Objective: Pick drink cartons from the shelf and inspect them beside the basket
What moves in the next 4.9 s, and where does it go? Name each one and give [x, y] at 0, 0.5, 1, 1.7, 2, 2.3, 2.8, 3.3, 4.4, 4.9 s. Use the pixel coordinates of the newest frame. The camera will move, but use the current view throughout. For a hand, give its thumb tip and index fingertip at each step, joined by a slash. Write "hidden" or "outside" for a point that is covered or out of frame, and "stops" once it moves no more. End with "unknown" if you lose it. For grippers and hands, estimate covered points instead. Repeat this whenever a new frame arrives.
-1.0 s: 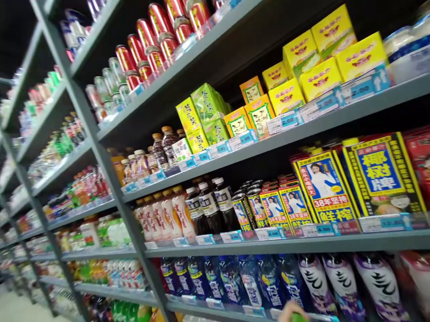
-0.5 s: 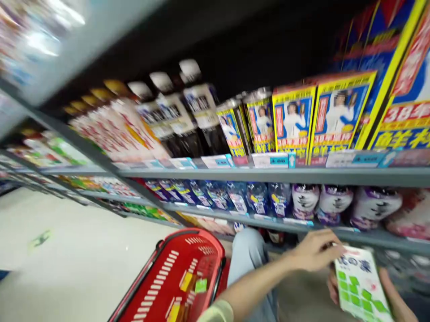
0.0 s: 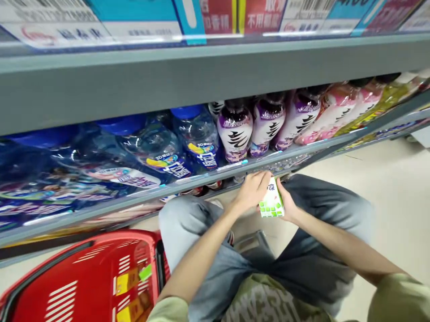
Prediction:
green and white drink carton: [271, 199] [254, 203] [236, 211] [240, 211] stops
left hand: [270, 174]/[275, 182] [251, 177]/[265, 174] [236, 176]/[247, 179] [239, 175]/[251, 187] stops
right hand: [272, 176]/[255, 186] [259, 176]/[236, 199] [242, 180]/[220, 204] [242, 181]/[222, 200] [242, 181]/[225, 203] [243, 183]/[223, 200] [244, 181]/[227, 203] [244, 182]/[227, 202] [243, 181]/[225, 198] [244, 180]/[230, 203]

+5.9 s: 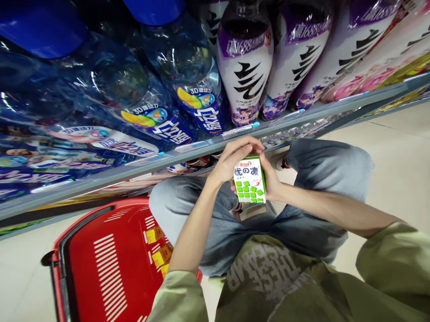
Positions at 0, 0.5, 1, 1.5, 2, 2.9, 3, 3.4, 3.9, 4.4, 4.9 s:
left hand: [255, 146]/[264, 151] [256, 140]/[264, 147] [256, 139]/[262, 147] [245, 136]/[256, 148] [248, 136]/[257, 149] stops
right hand: [253, 150]/[235, 170] [255, 150]/[239, 167] [245, 153]/[236, 167] [254, 153]/[236, 164] [250, 151]/[236, 161] stops

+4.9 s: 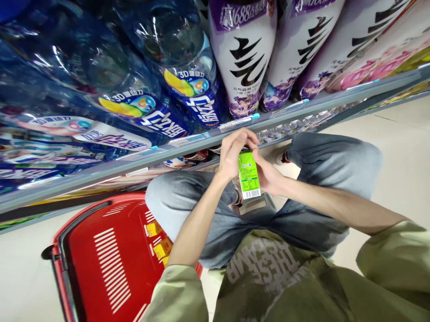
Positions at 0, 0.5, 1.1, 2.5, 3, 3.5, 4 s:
left hand: [248, 130]/[257, 144] [248, 130]/[257, 144] [248, 130]/[257, 144] [248, 129]/[258, 144] [251, 131]/[261, 145] [257, 135]/[264, 146] [257, 137]/[264, 146]

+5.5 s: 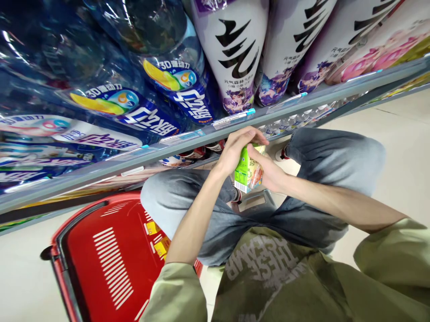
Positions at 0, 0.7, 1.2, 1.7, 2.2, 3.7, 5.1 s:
green and white drink carton: [248, 170] [256, 170] [264, 168] [276, 172] [270, 170] [222, 166] hidden
left hand: [257, 130]/[265, 142] [255, 130]/[254, 141] [267, 135]/[273, 143] [279, 147]/[282, 153] [275, 141]/[279, 149] [198, 150]/[215, 137] unknown
right hand: [244, 147]/[241, 150] [264, 143]/[257, 145] [271, 144]/[260, 149] [286, 149]/[269, 157] [279, 146]/[264, 155] [225, 176]/[230, 145] unknown

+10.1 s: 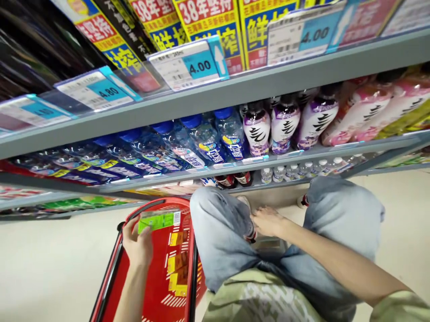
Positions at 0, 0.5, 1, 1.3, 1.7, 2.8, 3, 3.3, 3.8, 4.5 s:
green and white drink carton: [159, 221] [252, 199] [281, 189] [286, 207] [286, 194] [288, 193] stops
left hand: [150, 224]/[139, 216] [232, 189]/[237, 174] [271, 197]/[270, 179] [286, 201]/[285, 194] [287, 182]/[290, 184] [284, 186]/[292, 183] [284, 185]/[292, 183] [284, 185]/[291, 183] [266, 188]/[281, 175] [271, 189]/[282, 175]
right hand: [255, 230]/[253, 220] [244, 226]/[246, 193] [262, 207]/[270, 197] [277, 207]/[274, 205] [295, 183]/[281, 188] [300, 182]/[281, 194] [299, 181]/[279, 192] [301, 182]/[280, 193] [303, 182]/[284, 194] [304, 184]/[283, 193]

